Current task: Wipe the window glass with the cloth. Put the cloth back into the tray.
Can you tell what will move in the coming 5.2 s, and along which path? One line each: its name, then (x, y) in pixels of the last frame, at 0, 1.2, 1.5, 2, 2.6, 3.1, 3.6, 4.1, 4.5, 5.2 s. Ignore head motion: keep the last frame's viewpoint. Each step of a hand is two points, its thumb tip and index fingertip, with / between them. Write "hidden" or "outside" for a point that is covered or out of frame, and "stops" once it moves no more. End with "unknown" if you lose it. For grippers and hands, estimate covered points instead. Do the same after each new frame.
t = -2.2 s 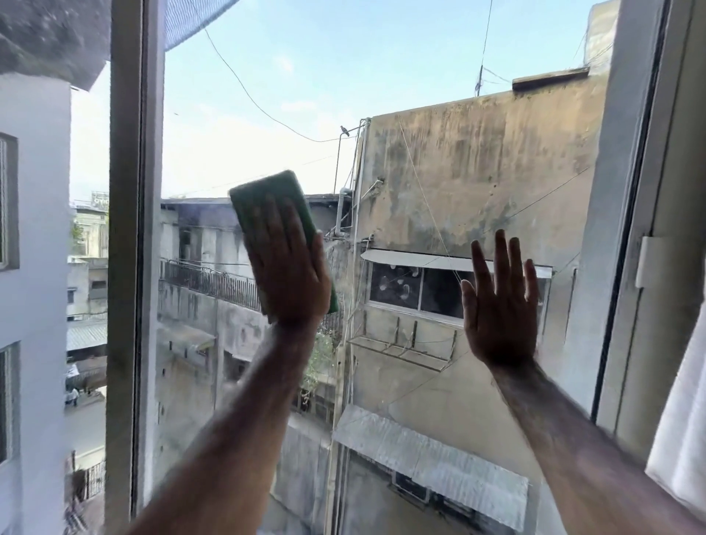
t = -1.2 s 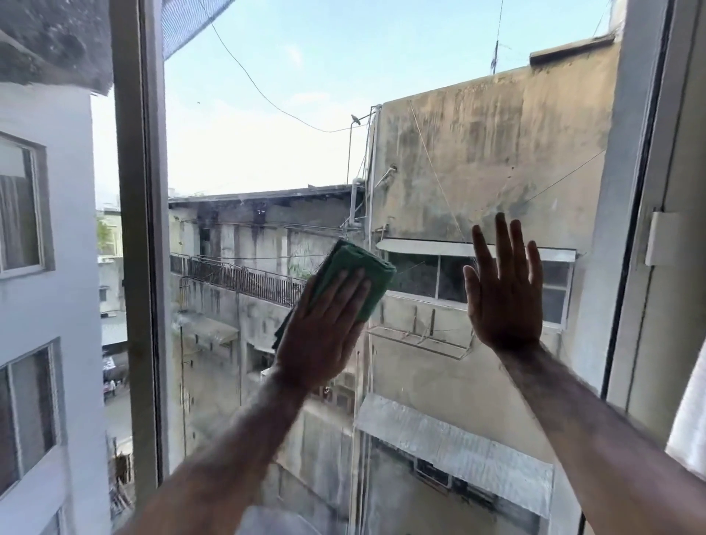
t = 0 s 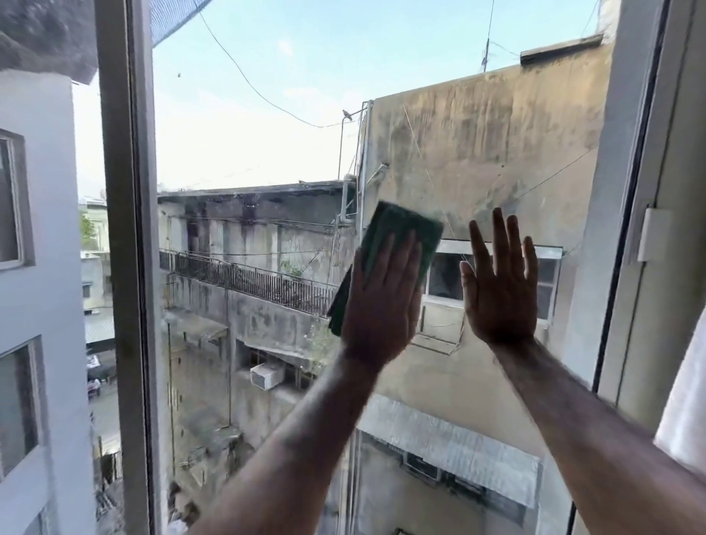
folded green cloth: (385, 272) (276, 170) (360, 296) (351, 183) (264, 172) (323, 252) (322, 256) (338, 265) (326, 288) outside
left hand: (413, 278)/(412, 238) (295, 161)/(272, 117) (382, 317)/(392, 276) (369, 180)/(366, 137) (297, 166)/(261, 131) (345, 242)/(337, 210) (316, 206)/(321, 170) (326, 229)/(315, 204) (275, 257)/(256, 253) outside
right hand: (472, 257)/(486, 217) (471, 257)/(485, 216) (471, 256)/(484, 217) (469, 257)/(482, 216) (469, 257)/(480, 217) (470, 257)/(482, 217) (470, 255)/(481, 216) (384, 276)/(408, 244) (369, 317)/(376, 305) outside

